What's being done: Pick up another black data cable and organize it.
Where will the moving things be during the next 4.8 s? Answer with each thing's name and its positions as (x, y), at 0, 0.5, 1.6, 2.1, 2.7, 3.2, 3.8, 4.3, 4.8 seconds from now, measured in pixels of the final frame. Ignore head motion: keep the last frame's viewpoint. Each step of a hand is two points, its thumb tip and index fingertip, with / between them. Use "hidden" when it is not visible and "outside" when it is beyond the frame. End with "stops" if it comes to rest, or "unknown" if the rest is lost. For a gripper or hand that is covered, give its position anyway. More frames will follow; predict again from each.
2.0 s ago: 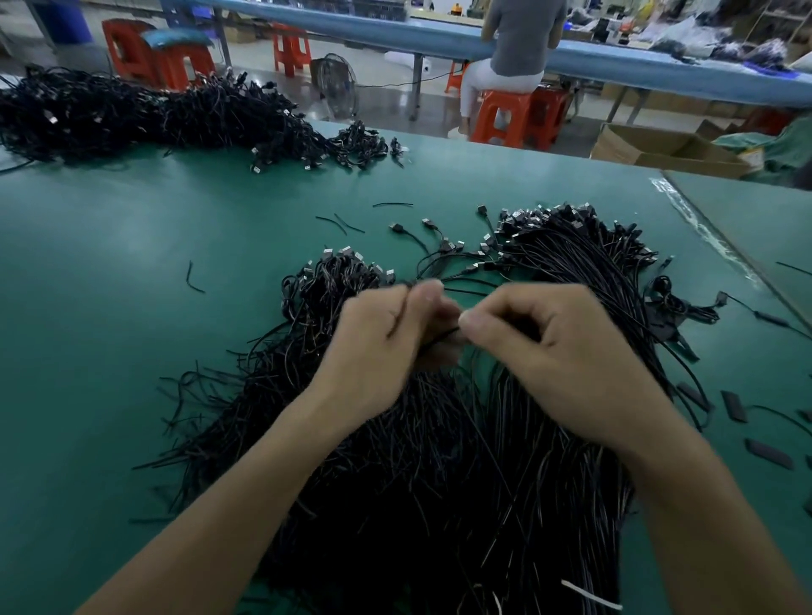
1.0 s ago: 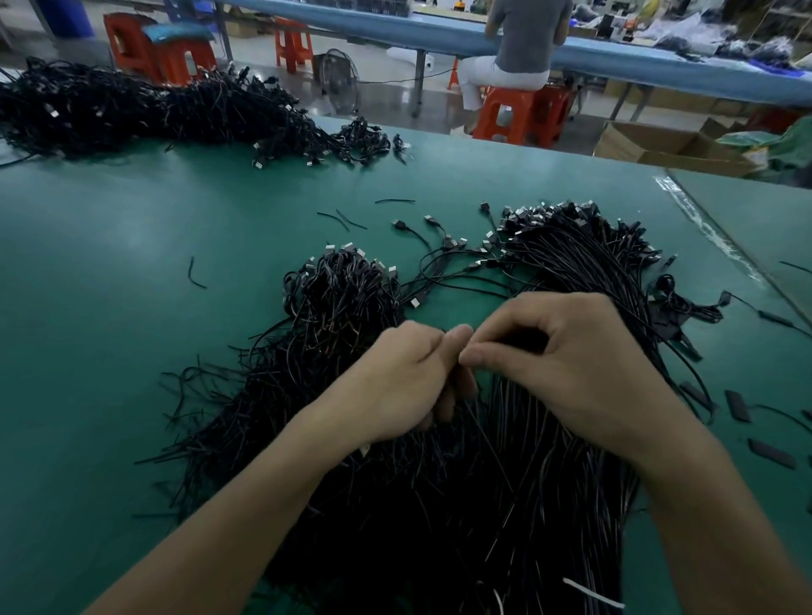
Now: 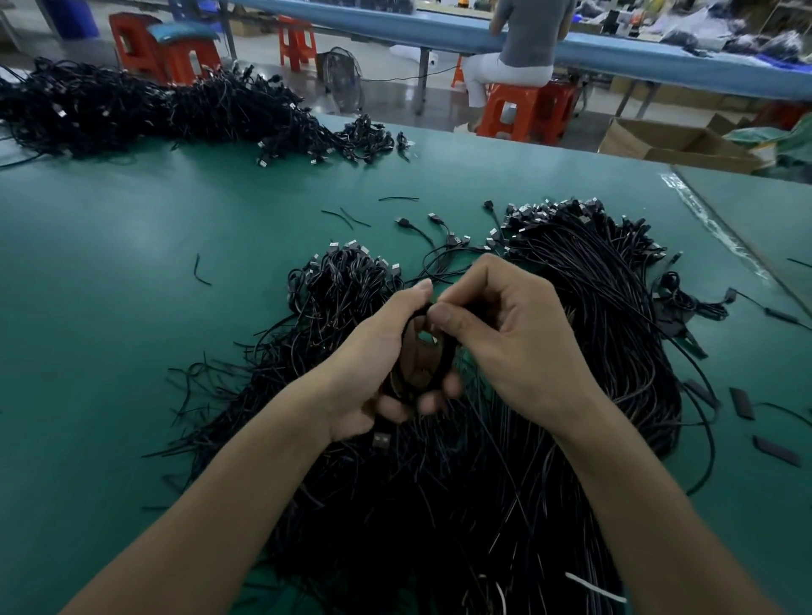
black USB data cable: (421, 355) (381, 322) (423, 327) (412, 314) (423, 377) (431, 379) (456, 289) (427, 332) (454, 314)
black twist tie: hidden hidden (375, 312) (376, 306) (420, 355) hidden hidden hidden hidden
left hand: (431, 282)/(466, 360) (378, 261)/(393, 336) (403, 274)/(460, 286) (400, 263)/(401, 339) (471, 421)/(439, 394) (473, 418)/(444, 409) (450, 298)/(436, 283) (412, 280)/(437, 303) (460, 331)/(437, 319)
right hand: (430, 307)/(447, 312) (417, 390)/(440, 404) (428, 331)/(425, 320) (420, 341)/(417, 343) (431, 355)/(429, 358) (427, 360)/(431, 364) (466, 297)/(460, 310) (440, 321)/(433, 338) (464, 311)/(461, 316)

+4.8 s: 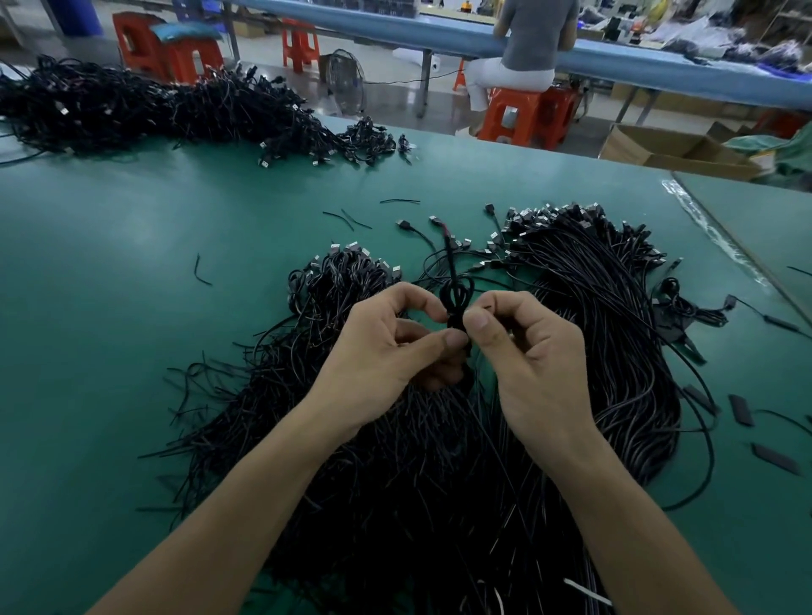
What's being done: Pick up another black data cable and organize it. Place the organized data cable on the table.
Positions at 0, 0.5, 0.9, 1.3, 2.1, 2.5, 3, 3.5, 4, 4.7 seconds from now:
black USB data cable: (457, 317) (436, 342) (434, 308) (427, 309) (361, 260) hidden hidden hidden hidden hidden
black USB data cable: hidden hidden hidden hidden hidden (503, 327) (466, 310) (469, 289) (453, 284) (484, 300)
left hand: (463, 334)/(440, 321) (430, 286)/(432, 293) (466, 343)/(470, 359) (422, 295)/(463, 312) (379, 264)/(363, 242) (420, 289)/(427, 270) (496, 334)/(527, 274) (464, 222)/(444, 279) (402, 224)/(392, 270) (456, 290)/(430, 351)
right hand: (467, 313)/(464, 319) (446, 325)/(439, 336) (448, 313)/(450, 314) (432, 326)/(428, 329) (500, 371)/(521, 384) (502, 334)/(508, 346) (435, 334)/(447, 378) (500, 323)/(512, 373) (557, 361)/(571, 361) (559, 262)/(532, 286)

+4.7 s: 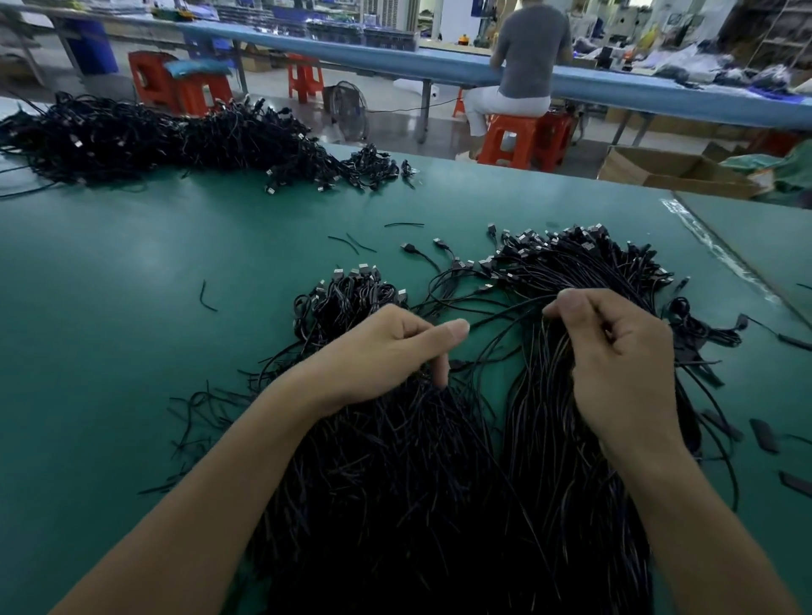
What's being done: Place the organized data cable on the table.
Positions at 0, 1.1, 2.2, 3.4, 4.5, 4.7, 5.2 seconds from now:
black USB data cable: (495, 327) (422, 352) (425, 366) (434, 365) (449, 363) (445, 366) (425, 338)
black twist tie: hidden hidden hidden hidden (437, 327) (412, 334) (438, 363)
left hand: (466, 317)/(440, 380) (440, 280)/(434, 342) (440, 327)/(460, 356) (439, 313)/(437, 393) (446, 326)/(451, 374) (438, 318)/(488, 331) (412, 292)/(449, 360)
right hand: (570, 288)/(544, 312) (460, 351)/(446, 378) (437, 401)/(446, 432) (448, 365)/(469, 360) (466, 358)/(449, 341) (466, 371)/(445, 347) (450, 367)/(441, 367)

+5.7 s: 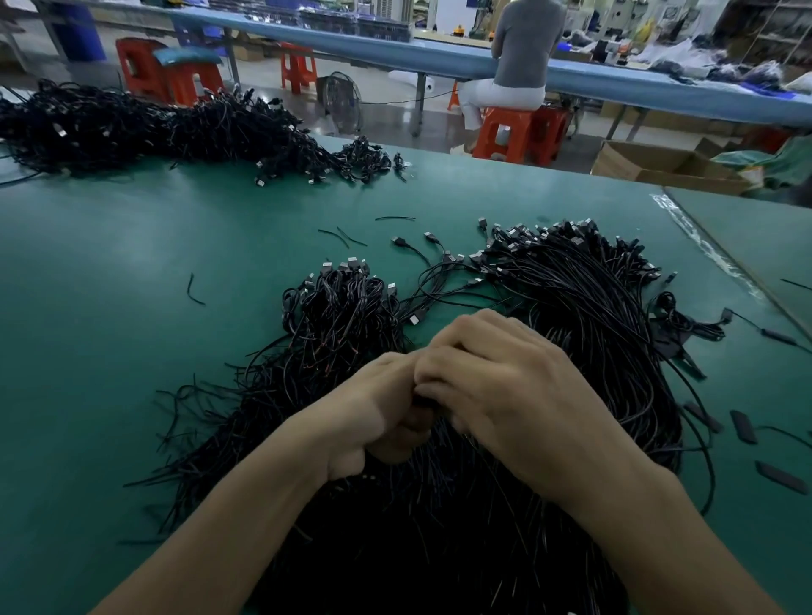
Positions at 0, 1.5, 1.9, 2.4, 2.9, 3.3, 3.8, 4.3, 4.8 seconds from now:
black USB data cable: (422, 402) (448, 321) (436, 333) (456, 362) (434, 348) (444, 353) (429, 350) (446, 355) (335, 270)
left hand: (434, 363)/(431, 416) (467, 338)/(461, 311) (419, 336)/(446, 280) (475, 379)/(445, 350) (411, 340)/(425, 306) (464, 375)/(433, 352) (411, 337)/(428, 315) (446, 372)/(451, 354) (355, 268)/(333, 249)
right hand: (422, 377)/(429, 384) (460, 328)/(463, 338) (437, 353)/(437, 375) (463, 334)/(459, 346) (437, 365)/(436, 383) (452, 341)/(449, 351) (429, 370)/(431, 386) (443, 369)/(439, 393) (503, 400)/(517, 402)

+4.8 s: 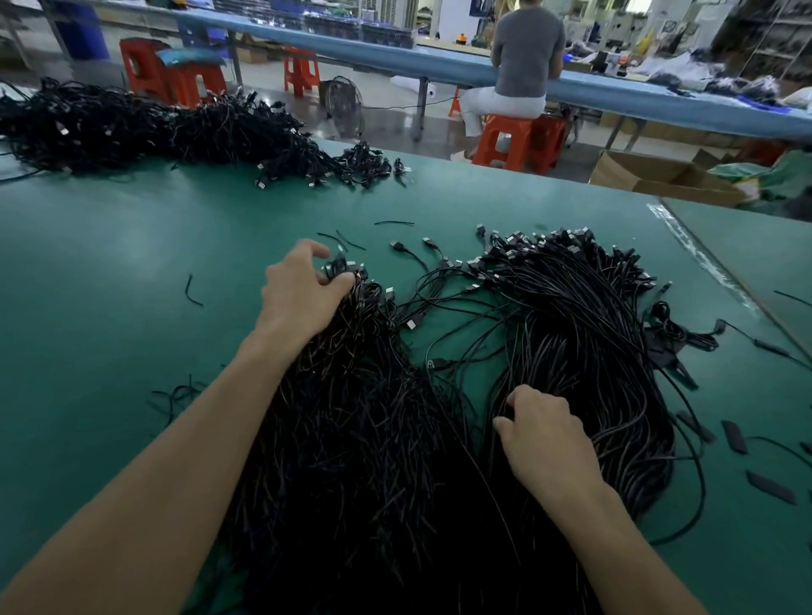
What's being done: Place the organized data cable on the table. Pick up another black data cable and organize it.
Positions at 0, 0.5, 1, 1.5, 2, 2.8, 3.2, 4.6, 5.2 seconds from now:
black USB data cable: hidden (438, 397) (440, 356) (430, 350) (456, 328) (429, 376) (466, 369) (425, 386) (412, 426)
left hand: (353, 272)/(331, 253) (371, 280)/(349, 254) (451, 356)/(490, 334) (383, 224)/(382, 278) (448, 327)/(461, 314) (435, 261)/(480, 300) (466, 349)/(474, 412) (442, 325)/(463, 348) (460, 365)/(412, 429)
right hand: (496, 406)/(511, 409) (432, 408)/(455, 432) (428, 347)/(429, 388) (507, 384)/(526, 419) (472, 331)/(462, 363) (432, 386)/(435, 426) (489, 321)/(485, 351) (429, 418)/(452, 458) (447, 396)/(466, 395)

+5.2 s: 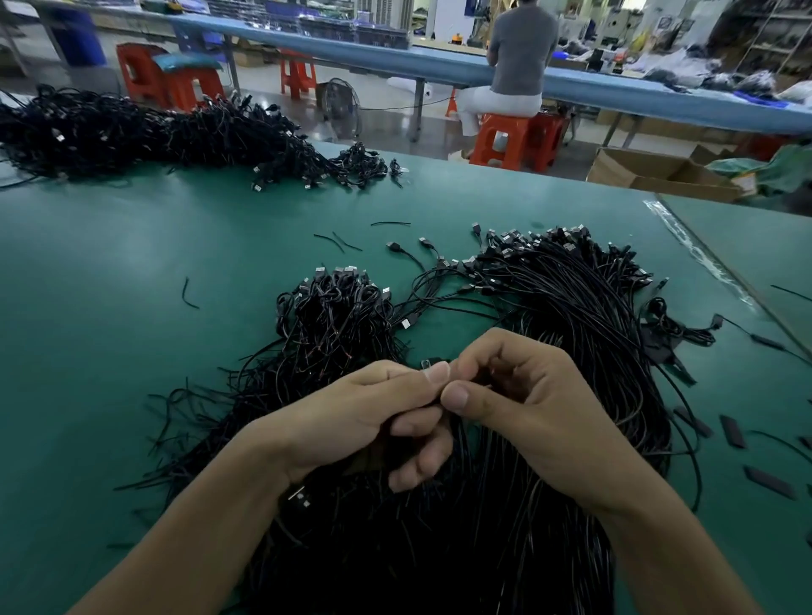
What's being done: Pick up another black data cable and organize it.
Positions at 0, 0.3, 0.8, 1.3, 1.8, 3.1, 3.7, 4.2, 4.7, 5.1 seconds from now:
black USB data cable: (403, 425) (407, 423) (417, 400) (372, 335) (367, 336) (401, 349) (399, 341) (400, 386) (424, 423) (425, 425)
black twist tie: hidden hidden hidden hidden hidden (375, 325) (396, 367) (414, 378) (433, 390) hidden
left hand: (451, 364)/(403, 428) (445, 369)/(413, 448) (427, 337)/(437, 424) (367, 300)/(360, 368) (364, 302)/(351, 366) (400, 296)/(455, 313) (391, 297)/(426, 362) (424, 362)/(401, 394) (457, 469)/(437, 442) (452, 463)/(438, 449)
right hand: (438, 394)/(456, 393) (429, 401)/(447, 397) (421, 365)/(435, 366) (407, 448)/(424, 458) (395, 442)/(420, 456) (413, 358)/(415, 363) (407, 367)/(405, 365) (409, 380)/(410, 389) (413, 408)/(415, 377) (416, 403)/(433, 413)

